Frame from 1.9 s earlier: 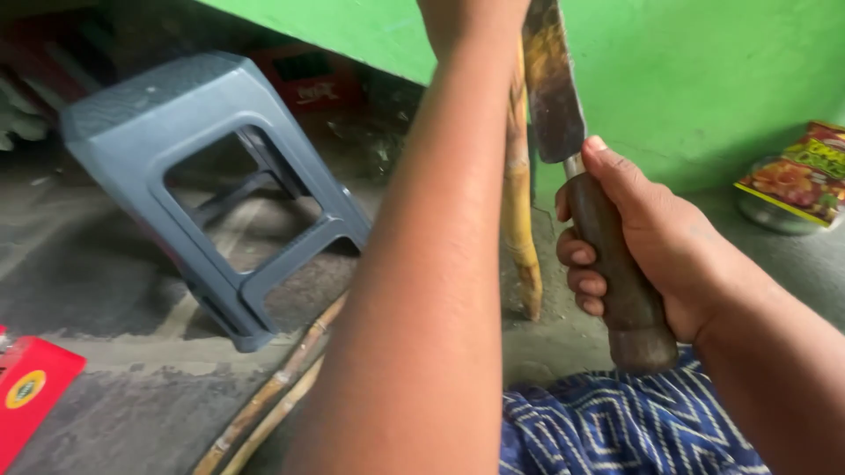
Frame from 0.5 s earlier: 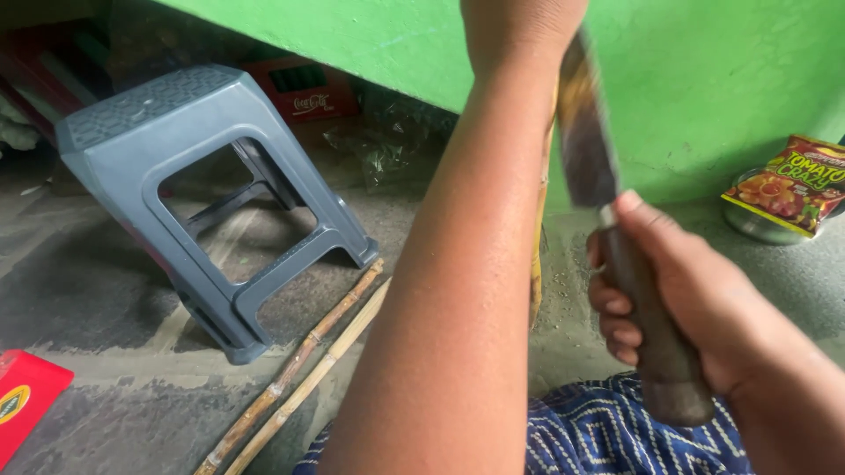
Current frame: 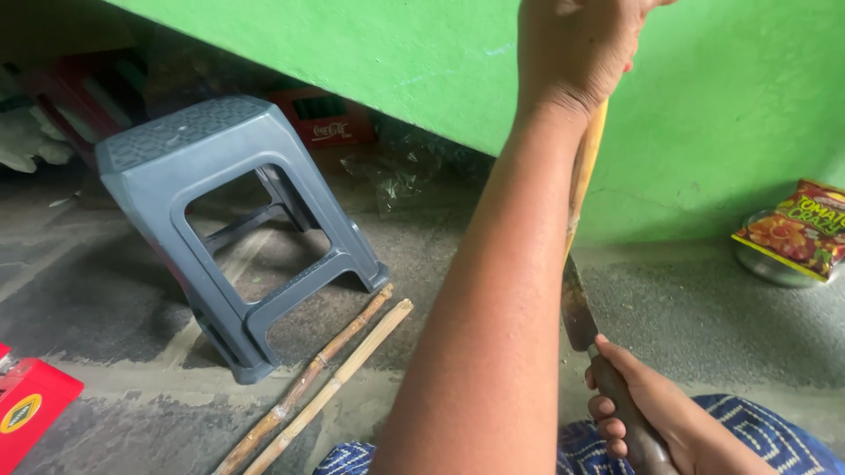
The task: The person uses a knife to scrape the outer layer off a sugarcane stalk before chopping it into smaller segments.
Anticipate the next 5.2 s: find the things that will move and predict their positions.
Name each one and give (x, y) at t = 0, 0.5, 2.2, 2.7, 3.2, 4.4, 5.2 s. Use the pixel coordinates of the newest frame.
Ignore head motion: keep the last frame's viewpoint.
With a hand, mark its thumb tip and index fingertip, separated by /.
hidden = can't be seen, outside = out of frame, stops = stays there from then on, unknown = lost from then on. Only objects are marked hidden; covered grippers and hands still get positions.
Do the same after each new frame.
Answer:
yellow sugarcane stalk: (586, 161) (521, 134) hidden hidden hidden (463, 118) (470, 98)
large knife with wooden handle: (589, 343) (532, 238) (498, 245) (503, 255) (516, 230) (504, 298) (491, 279)
left hand: outside/(628, 26) (560, 8)/(549, 31) unknown
right hand: (596, 332)/(593, 381) (544, 231)/(534, 277) (490, 269)/(494, 293) (497, 279)/(492, 296) (508, 258)/(508, 272) (493, 309)/(495, 323) (474, 312)/(482, 321)

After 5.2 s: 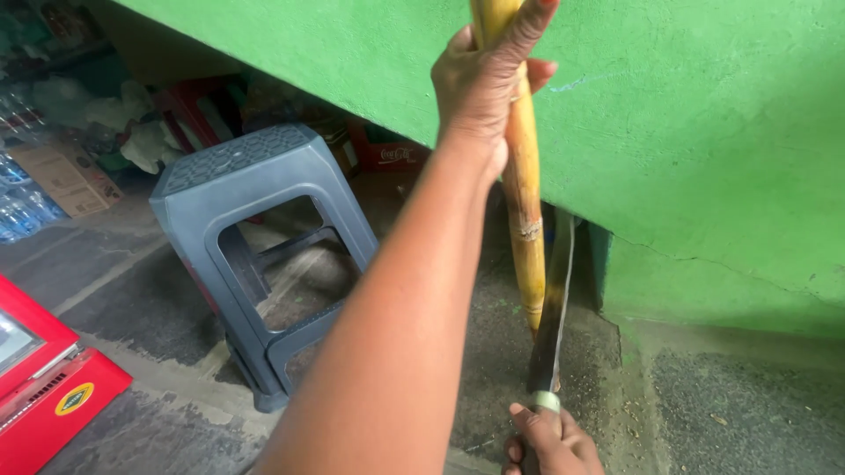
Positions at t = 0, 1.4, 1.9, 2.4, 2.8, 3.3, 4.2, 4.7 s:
yellow sugarcane stalk: (522, 172) (481, 189) (507, 195) (496, 189) (495, 193) (492, 196) (524, 192) (502, 203)
large knife with wooden handle: (545, 367) (538, 341) (552, 370) (547, 375) (550, 370) (558, 371) (571, 342) (561, 341)
left hand: (552, 11)/(526, 36) (485, 47)/(472, 88) (534, 40)/(512, 85) (520, 42)/(502, 82) (515, 39)/(495, 86) (516, 46)/(493, 88) (571, 52)/(548, 75) (489, 36)/(497, 86)
right hand: (518, 406)/(529, 416) (547, 363)/(533, 411) (563, 380)/(547, 415) (562, 379)/(540, 413) (577, 372)/(545, 414) (580, 373)/(554, 414) (551, 377)/(560, 384) (534, 398)/(551, 395)

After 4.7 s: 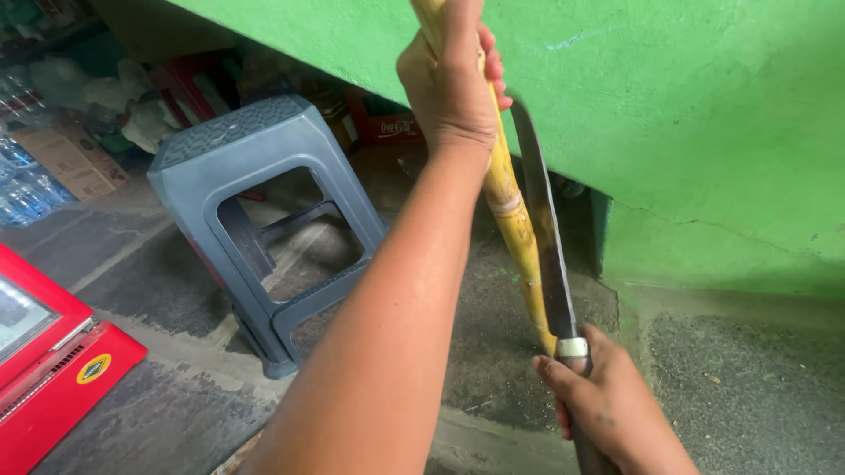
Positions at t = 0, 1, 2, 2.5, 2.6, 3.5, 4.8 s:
yellow sugarcane stalk: (498, 165) (480, 172) (472, 172) (478, 181) stops
large knife with wooden handle: (561, 306) (561, 381) (560, 383) (563, 384) (566, 384) (570, 388) (566, 350)
left hand: outside/(491, 43) (462, 31)/(465, 76) (440, 44)/(459, 77) (454, 45)/(463, 80) (445, 59)/(456, 77) (474, 51)/(469, 99) (456, 65)/(458, 98)
right hand: (535, 362)/(551, 360) (539, 404)/(552, 402) (543, 414)/(552, 406) (547, 415)/(557, 415) (548, 414)/(558, 419) (546, 415)/(555, 411) (552, 399)/(557, 379)

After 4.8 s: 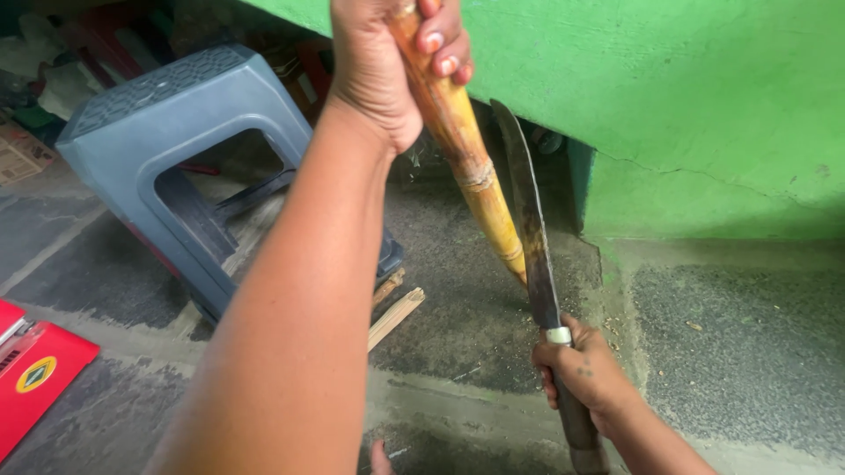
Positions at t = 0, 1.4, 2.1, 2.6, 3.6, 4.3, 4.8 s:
yellow sugarcane stalk: (452, 125) (457, 112) (459, 93) (451, 123) (460, 126) (439, 121) (469, 112)
large knife with wooden handle: (547, 303) (554, 326) (560, 283) (533, 301) (545, 306) (542, 325) (547, 300)
left hand: outside/(417, 19) outside/(444, 15) outside outside/(418, 23) outside/(424, 16) outside/(400, 18) outside
right hand: (533, 353)/(538, 333) (544, 363)/(549, 362) (538, 327)/(547, 330) (549, 323)/(532, 372) (557, 322)/(549, 373) (550, 328)/(540, 374) (553, 319)/(544, 367)

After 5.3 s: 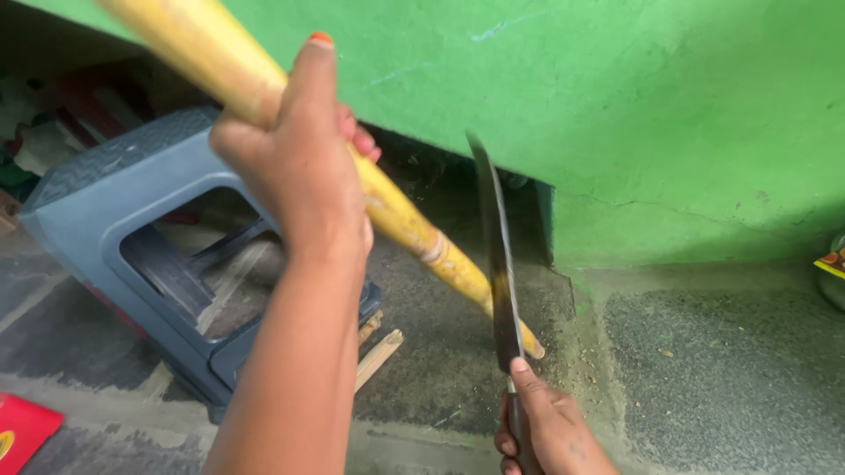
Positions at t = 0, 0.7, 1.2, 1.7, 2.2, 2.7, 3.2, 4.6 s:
yellow sugarcane stalk: (387, 205) (405, 208) (388, 199) (397, 195) (412, 189) (434, 179) (403, 188) (229, 456)
large knife with wooden handle: (508, 336) (522, 314) (519, 317) (530, 348) (538, 356) (523, 313) (522, 330) (508, 370)
left hand: (321, 32)/(305, 82) (398, 59)/(376, 122) (361, 67)/(345, 118) (382, 58)/(363, 101) (401, 52)/(379, 97) (420, 37)/(416, 79) (361, 58)/(362, 87) (266, 413)/(261, 424)
right hand: (528, 364)/(515, 415) (536, 344)/(527, 404) (532, 348)/(531, 403) (537, 364)/(528, 405) (542, 359)/(533, 398) (529, 349)/(525, 405) (531, 357)/(527, 410) (521, 382)/(548, 424)

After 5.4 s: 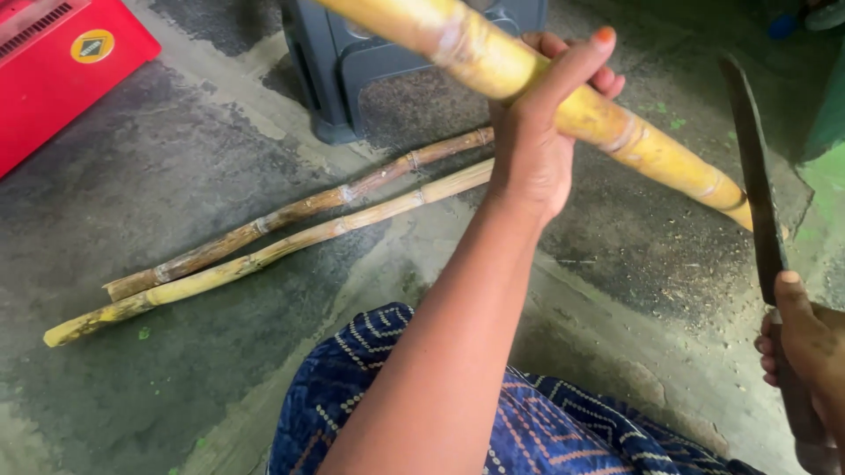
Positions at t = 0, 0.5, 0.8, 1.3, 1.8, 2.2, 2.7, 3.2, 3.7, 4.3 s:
yellow sugarcane stalk: (574, 112) (585, 96) (622, 88) (578, 113) (595, 114) (595, 117) (596, 83) (551, 111) (569, 116) (560, 99)
large knife with wooden handle: (771, 264) (777, 253) (753, 247) (746, 259) (766, 242) (734, 237) (753, 256) (698, 238) (713, 232) (719, 236)
left hand: (615, 57)/(574, 69) (612, 71)/(574, 53) (634, 16)/(602, 7) (612, 55)/(576, 87) (632, 68)/(596, 98) (640, 88)/(599, 121) (584, 28)/(554, 47) (519, 32)/(535, 82) (573, 82)/(569, 124) (537, 96)/(568, 78)
right hand: (790, 288)/(765, 331) (786, 261)/(763, 319) (765, 259)/(737, 318) (757, 256)/(730, 315) (774, 261)/(756, 330) (757, 260)/(739, 336) (763, 274)/(759, 350) (706, 269)/(680, 324) (735, 270)/(713, 332) (736, 269)/(705, 330)

